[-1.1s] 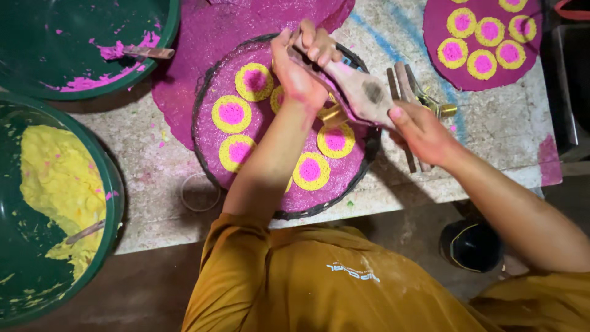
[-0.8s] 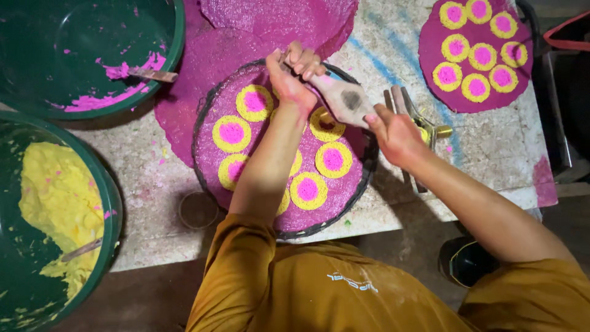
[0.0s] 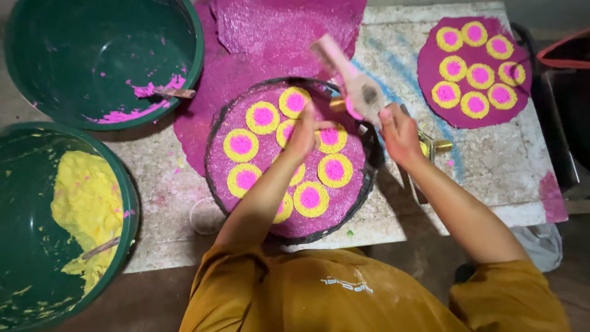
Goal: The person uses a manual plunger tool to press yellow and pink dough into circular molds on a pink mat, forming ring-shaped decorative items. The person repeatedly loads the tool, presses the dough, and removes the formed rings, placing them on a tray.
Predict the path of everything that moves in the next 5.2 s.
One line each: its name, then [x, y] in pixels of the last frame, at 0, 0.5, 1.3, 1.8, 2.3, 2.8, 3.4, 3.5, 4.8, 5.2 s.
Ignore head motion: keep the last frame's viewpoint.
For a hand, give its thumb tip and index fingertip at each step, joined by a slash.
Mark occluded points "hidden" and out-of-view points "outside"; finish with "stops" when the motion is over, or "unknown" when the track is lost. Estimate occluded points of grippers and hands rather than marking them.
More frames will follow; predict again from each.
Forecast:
wooden press with pink dough: [363, 94] [355, 72] [364, 73] stops
wooden press with yellow dough: [424, 149] [424, 149] [424, 149] [424, 149] [424, 149] [424, 149] [424, 149] [424, 149] [360, 128] [295, 160]
round pink mat with dough rings: [286, 159] [286, 159] [289, 164] [290, 164] [406, 172] [501, 143] [525, 149] [504, 145] stops
white ring mold: [208, 216] hidden hidden hidden hidden hidden hidden hidden [267, 185] [256, 195]
left hand: [312, 105]/[309, 100] [220, 185]/[215, 170] [222, 181]/[216, 177] [225, 177]/[226, 159] [376, 138]/[386, 114] [477, 116]/[492, 96] [448, 131]/[450, 109] [435, 137]/[435, 116] [254, 179]/[243, 177] [172, 158]/[198, 154]
right hand: [383, 111]/[384, 121] [366, 96]/[379, 87] [359, 147]/[365, 145] [357, 144]/[361, 143] [515, 157]/[515, 153] outside [509, 180]/[514, 162] [491, 185]/[502, 159] [365, 188]/[352, 163] [310, 160]/[325, 187]

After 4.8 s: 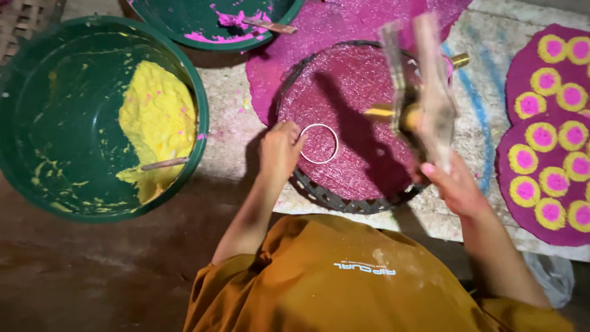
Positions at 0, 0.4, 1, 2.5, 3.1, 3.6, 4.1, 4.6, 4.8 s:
wooden press with yellow dough: [422, 111] [346, 128] [334, 131] [455, 134] [370, 243] [308, 204] [119, 188] [61, 178] [66, 171]
white ring mold: [319, 143] [311, 148] [311, 148] [319, 103] [320, 77] stops
green basin of yellow dough: [101, 118] [101, 118] [101, 118] [101, 118] [101, 118] [101, 118] [101, 118] [139, 106] [119, 104]
left hand: [307, 133]/[296, 129] [242, 86]/[270, 87] [243, 99]/[260, 107] [336, 134]/[317, 73] [355, 275]/[373, 247] [271, 244]/[276, 244] [130, 215]/[135, 202] [52, 190]/[45, 174] [55, 183]/[46, 170]
right hand: [428, 167]/[417, 139] [378, 124]/[380, 158] [352, 130]/[371, 151] [477, 175]/[439, 174] [452, 298]/[429, 245] [427, 262]/[404, 230] [167, 72]/[141, 30] [203, 91]/[210, 83] [166, 140]/[173, 122]

